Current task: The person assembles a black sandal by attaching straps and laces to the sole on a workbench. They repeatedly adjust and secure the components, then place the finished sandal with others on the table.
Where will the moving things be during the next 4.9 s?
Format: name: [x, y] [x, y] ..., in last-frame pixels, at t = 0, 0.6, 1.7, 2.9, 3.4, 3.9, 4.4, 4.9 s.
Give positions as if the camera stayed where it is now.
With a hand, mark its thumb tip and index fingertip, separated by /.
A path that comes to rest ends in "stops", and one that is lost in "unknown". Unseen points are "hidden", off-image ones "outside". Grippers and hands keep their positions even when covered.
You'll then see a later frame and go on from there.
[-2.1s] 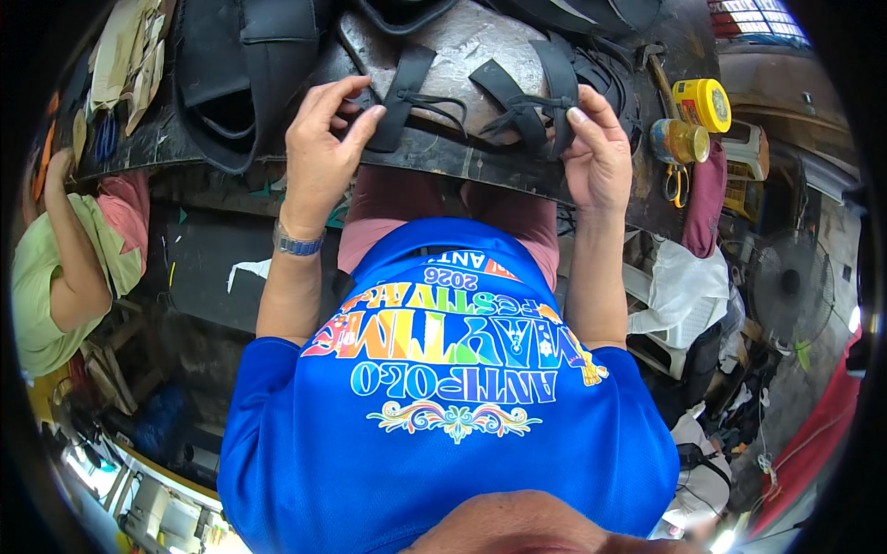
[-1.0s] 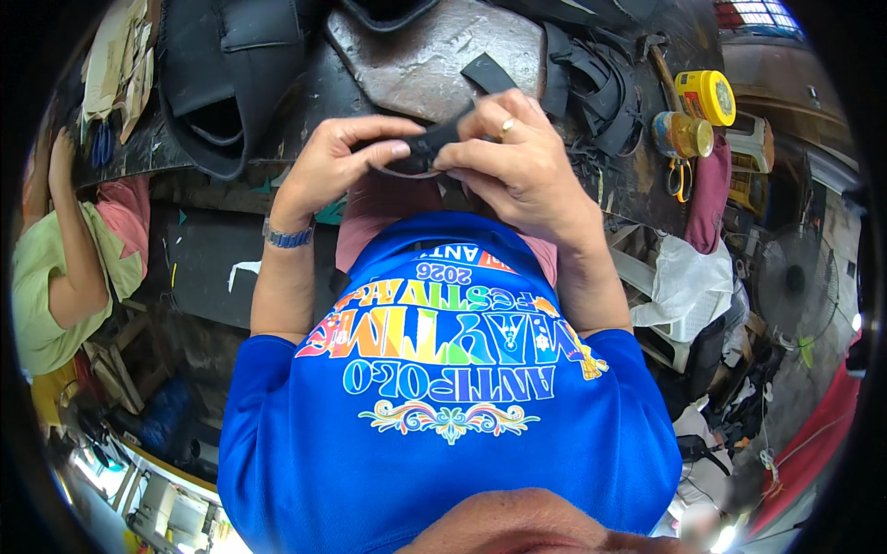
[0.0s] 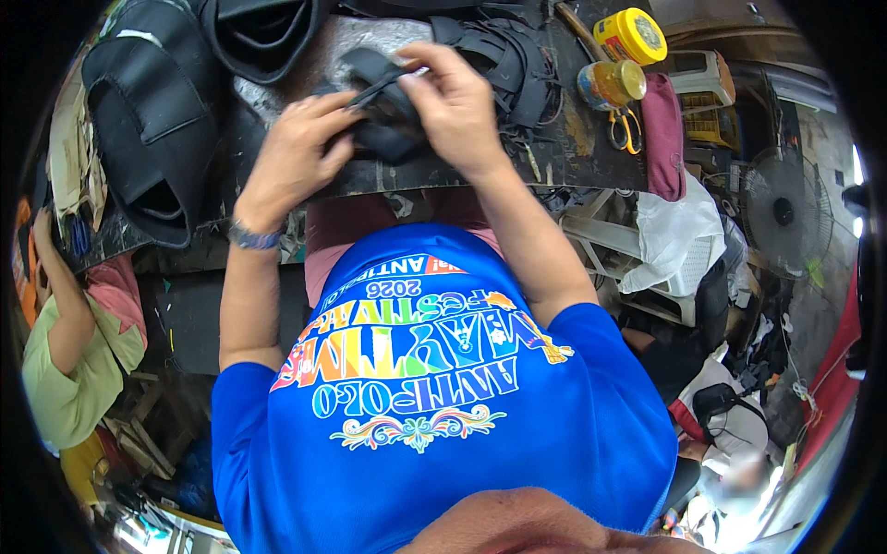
black sandal strap with lace: [377, 141] [345, 147] [345, 147] hidden hidden hidden hidden hidden
black sandal strap with lace: hidden hidden hidden hidden [515, 72] [514, 74] [451, 65] [397, 79]
left hand: [339, 134]/[361, 107] [342, 128]/[344, 106] [362, 134]/[377, 100] [371, 139]/[381, 87] [373, 140]/[383, 87] [377, 138]/[384, 86] stops
right hand: [404, 83]/[398, 61] [553, 73]/[548, 55] [541, 86]/[526, 68] [537, 61]/[522, 50] [525, 82]/[533, 49] [544, 84]/[523, 74] [462, 68]/[465, 54] [439, 65]/[425, 52]

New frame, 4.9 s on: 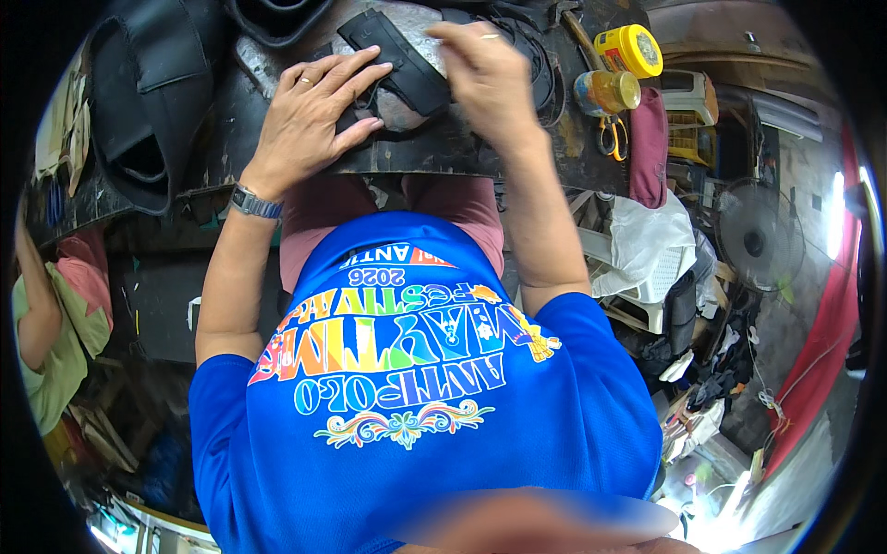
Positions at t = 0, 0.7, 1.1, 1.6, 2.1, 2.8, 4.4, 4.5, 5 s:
black sandal strap with lace: hidden [448, 43] [399, 55] [413, 56] stops
black sandal strap with lace: hidden hidden hidden [541, 89] [588, 70] [335, 101] hidden hidden hidden
black sandal strap with lace: hidden hidden hidden hidden hidden hidden [535, 95] [489, 104] [420, 54]
left hand: [375, 120]/[388, 64] [373, 119]/[385, 64] [372, 118]/[391, 64] [375, 117]/[390, 66] [393, 119]/[394, 65] [308, 105]/[313, 79] [362, 102]/[389, 62] [370, 105]/[391, 63] [373, 108]/[391, 65]
right hand: [444, 52]/[433, 37] [451, 46]/[449, 19] [400, 26]/outside [561, 95]/[545, 77] [586, 82]/[590, 67] [338, 84]/[346, 65] [559, 115]/[558, 94] [504, 102]/[499, 75] [435, 64]/[431, 29]

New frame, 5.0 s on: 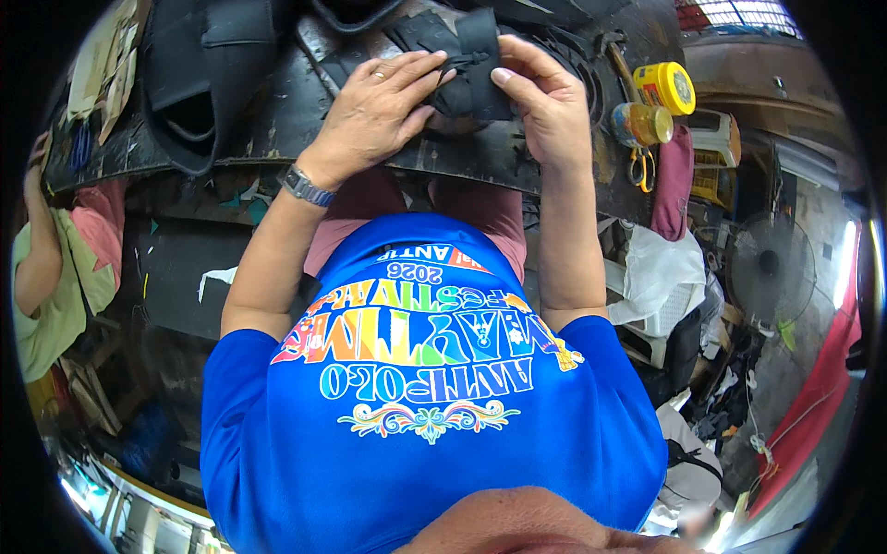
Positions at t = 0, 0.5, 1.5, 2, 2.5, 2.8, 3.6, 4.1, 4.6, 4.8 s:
black sandal strap with lace: [480, 64] [362, 87] hidden hidden hidden hidden hidden hidden hidden hidden
black sandal strap with lace: hidden hidden [572, 47] [475, 89] [475, 89] [475, 89] [475, 89] hidden hidden hidden
black sandal strap with lace: hidden hidden hidden [534, 82] [523, 79] [518, 82] [581, 146] [474, 94] [459, 86] [466, 93]
left hand: [424, 108]/[448, 70] [334, 82]/[331, 63] [425, 93]/[443, 69] [430, 104]/[433, 72] [434, 105]/[446, 63] [431, 107]/[460, 78] [427, 105]/[455, 76] [429, 104]/[453, 73] [432, 109]/[465, 66] [430, 108]/[462, 70]
right hand: [492, 76]/[492, 42] [377, 95]/[374, 63] [576, 48]/[585, 38] [539, 123]/[545, 113] [523, 99]/[542, 64] [537, 121]/[521, 88] [587, 166]/[596, 126] [482, 105]/[472, 64] [467, 100]/[465, 67] [499, 96]/[506, 76]

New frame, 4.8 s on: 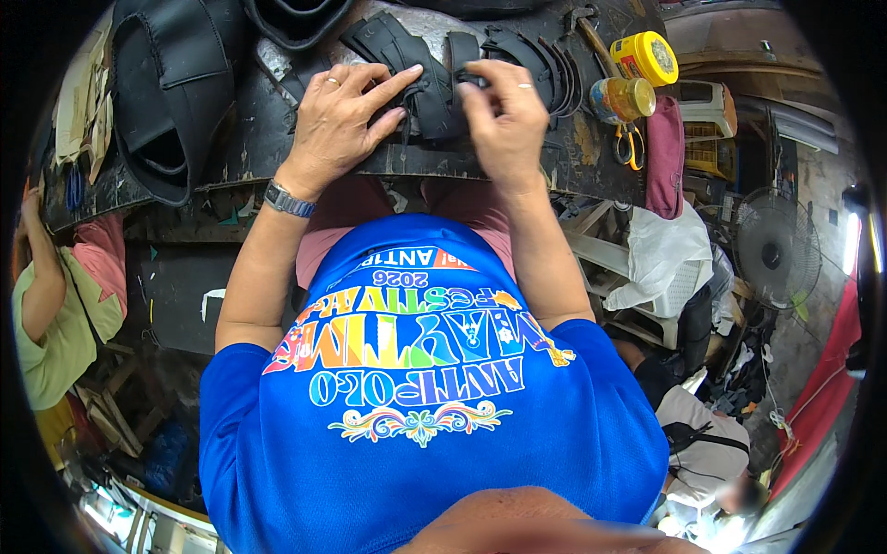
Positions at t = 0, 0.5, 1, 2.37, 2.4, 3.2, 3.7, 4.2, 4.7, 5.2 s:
black sandal strap with lace: [462, 64] [462, 81] [481, 92] [420, 72] [420, 72] [420, 72] [420, 72] [420, 72] hidden hidden
black sandal strap with lace: hidden hidden hidden [566, 86] [566, 86] [548, 125] [608, 154] stops
black sandal strap with lace: hidden hidden hidden hidden hidden hidden [519, 106] [504, 113] [454, 92] [468, 80]
right hand: [464, 89]/[468, 67] [459, 87]/[472, 79] [493, 88]/[485, 74] [589, 100]/[591, 95] [587, 99]/[590, 94] [575, 113]/[561, 92] [531, 132]/[533, 72] [526, 144]/[515, 81] [462, 103]/[452, 60] [469, 98]/[469, 51]

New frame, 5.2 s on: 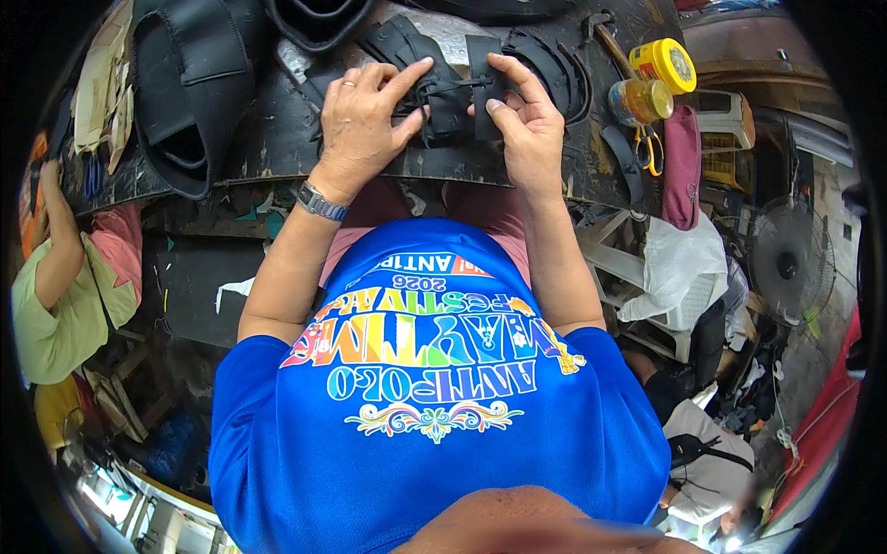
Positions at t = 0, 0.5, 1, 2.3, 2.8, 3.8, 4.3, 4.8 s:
black sandal strap with lace: [486, 86] [434, 86] [445, 86] [433, 80] [437, 76] [416, 54] stops
left hand: [417, 110]/[430, 62] [414, 119]/[411, 85] [417, 119]/[418, 81] [400, 112]/[408, 76] [412, 119]/[420, 71] [415, 122]/[417, 60] stops
right hand: [486, 103]/[487, 56] [449, 99]/[434, 62] [452, 90]/[444, 58] [441, 84]/[460, 56] [451, 96]/[455, 70] [413, 82]/[419, 34] [386, 450]/[357, 429] [413, 412]/[370, 378]

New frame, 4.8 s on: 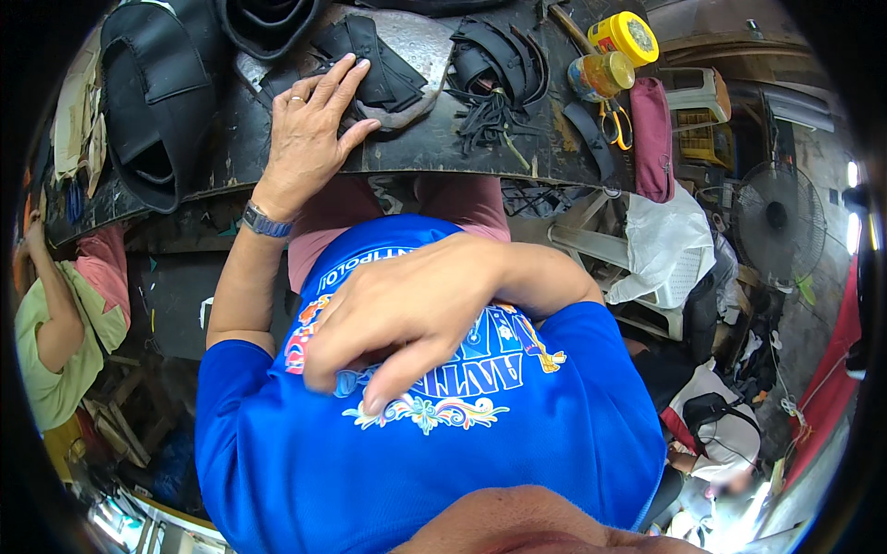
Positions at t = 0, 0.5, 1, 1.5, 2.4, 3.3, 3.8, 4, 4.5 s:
black sandal strap with lace: hidden [526, 68] [529, 76] [418, 73] [408, 67] [584, 122] [585, 124] [600, 140] [600, 140]
right hand: [378, 404]/[334, 372] [556, 101]/[545, 70] [559, 103]/[549, 86] [417, 55]/[414, 34] [437, 83]/[426, 48] [595, 136]/[589, 125] [577, 140]/[585, 125] [581, 135]/[585, 122] [559, 100]/[550, 79]

